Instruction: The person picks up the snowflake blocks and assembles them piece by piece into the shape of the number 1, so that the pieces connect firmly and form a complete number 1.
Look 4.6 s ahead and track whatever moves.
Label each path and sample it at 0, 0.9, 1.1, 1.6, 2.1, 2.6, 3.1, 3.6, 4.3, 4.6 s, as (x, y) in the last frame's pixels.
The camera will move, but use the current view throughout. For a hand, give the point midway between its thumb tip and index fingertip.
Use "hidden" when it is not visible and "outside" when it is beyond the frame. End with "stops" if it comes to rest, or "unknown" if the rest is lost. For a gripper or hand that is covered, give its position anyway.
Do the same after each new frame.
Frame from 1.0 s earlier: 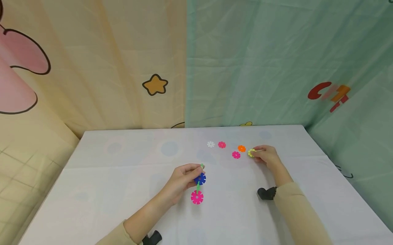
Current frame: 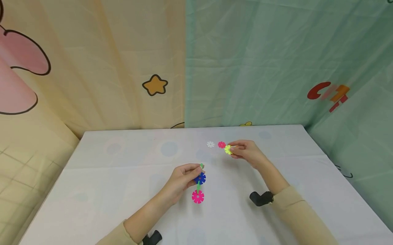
yellow snowflake block: (228, 150) (209, 156) (205, 158) (203, 161) stops
right hand: (228, 147) (209, 153) (204, 155) (202, 158) (202, 161) stops

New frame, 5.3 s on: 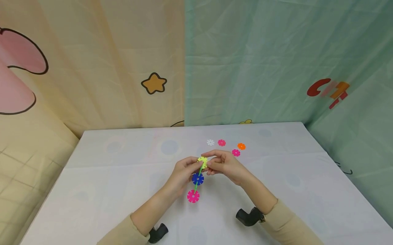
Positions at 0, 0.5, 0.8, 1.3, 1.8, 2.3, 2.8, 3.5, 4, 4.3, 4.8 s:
chain of pink, green and blue snowflake blocks: (198, 180) (197, 180) (195, 181) (193, 182) (194, 182) (195, 181) (196, 181) (206, 180) (204, 180) (202, 179) (200, 180)
yellow snowflake block: (203, 163) (202, 163) (201, 164) (198, 165) (198, 165) (199, 165) (201, 165) (212, 163) (209, 163) (207, 163) (206, 164)
left hand: (202, 162) (201, 163) (199, 164) (197, 165) (197, 165) (198, 165) (200, 165) (210, 163) (208, 163) (207, 163) (204, 163)
right hand: (203, 161) (207, 160) (213, 159) (229, 151) (243, 140) (245, 143) (242, 144) stops

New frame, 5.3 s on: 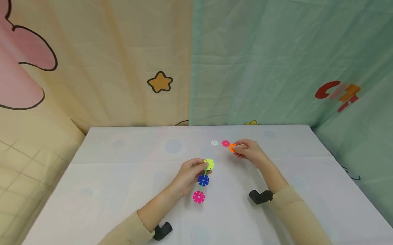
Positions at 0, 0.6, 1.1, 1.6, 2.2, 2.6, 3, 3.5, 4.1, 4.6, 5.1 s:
chain of pink, green and blue snowflake blocks: (203, 180) (204, 182) (204, 183) (202, 183) (197, 184) (194, 183) (196, 183) (197, 187) (201, 189) (203, 192) (203, 194)
yellow snowflake block: (209, 164) (210, 165) (210, 166) (210, 167) (207, 168) (202, 167) (205, 166) (205, 169) (208, 170) (207, 173) (207, 175)
orange snowflake block: (233, 148) (218, 154) (215, 155) (212, 157) (208, 159) (203, 158) (205, 158) (207, 160) (210, 161) (209, 162) (209, 164)
right hand: (232, 147) (218, 153) (214, 155) (211, 156) (208, 158) (202, 157) (204, 156) (206, 160) (207, 161) (205, 163) (207, 164)

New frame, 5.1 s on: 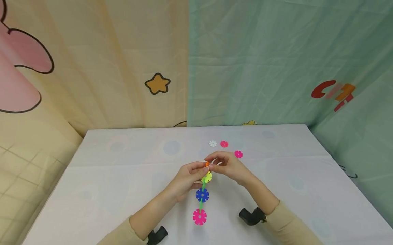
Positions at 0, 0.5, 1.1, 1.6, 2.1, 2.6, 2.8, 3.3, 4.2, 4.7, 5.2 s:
magenta snowflake block: (238, 154) (238, 154) (238, 154) (238, 154) (238, 154) (238, 154) (238, 153) (238, 154) (235, 154) (231, 152) (224, 152)
left hand: (208, 168) (205, 166) (204, 166) (203, 164) stops
right hand: (206, 165) (214, 161) (225, 156) (237, 151) (243, 150) (241, 151) (240, 152) (237, 155) (236, 153) (231, 151) (224, 150)

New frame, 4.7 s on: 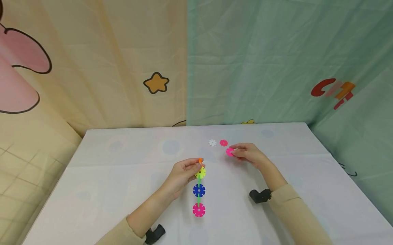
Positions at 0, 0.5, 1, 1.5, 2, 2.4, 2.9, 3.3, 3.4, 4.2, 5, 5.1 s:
orange snowflake block: (201, 161) (202, 159) (203, 158) (204, 159) (205, 160) (204, 162) (204, 165) (204, 163) (203, 163) (203, 165) (203, 169) (201, 167)
magenta snowflake block: (230, 152) (224, 151) (219, 152) (214, 153) (209, 154) (207, 155) (206, 158) (206, 156) (206, 156) (205, 158) (204, 161) (202, 160)
right hand: (231, 150) (224, 149) (219, 149) (213, 150) (207, 150) (205, 151) (203, 155) (203, 154) (204, 154) (203, 154) (206, 154) (209, 150)

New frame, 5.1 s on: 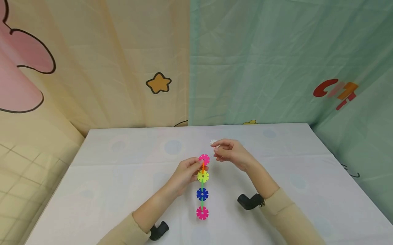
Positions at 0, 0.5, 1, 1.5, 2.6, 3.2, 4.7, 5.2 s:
chain of pink, green and blue snowflake blocks: (202, 195) (201, 194) (200, 194) (199, 193) (201, 195) (200, 197) (194, 201) (193, 200)
yellow snowflake block: (203, 176) (202, 176) (201, 176) (201, 176) (203, 177) (202, 178) (198, 183) (197, 182)
orange snowflake block: (203, 167) (202, 167) (201, 167) (202, 167) (204, 169) (203, 169) (199, 175) (198, 174)
magenta snowflake block: (204, 160) (203, 159) (202, 159) (203, 159) (205, 161) (205, 161) (203, 168) (203, 167)
pink-red snowflake block: (225, 142) (225, 142) (225, 142) (225, 144) (213, 150) (207, 151) (201, 159) (202, 159)
right hand: (211, 150) (223, 146) (227, 142) (225, 144) (212, 148) (206, 149) (201, 157) (201, 156)

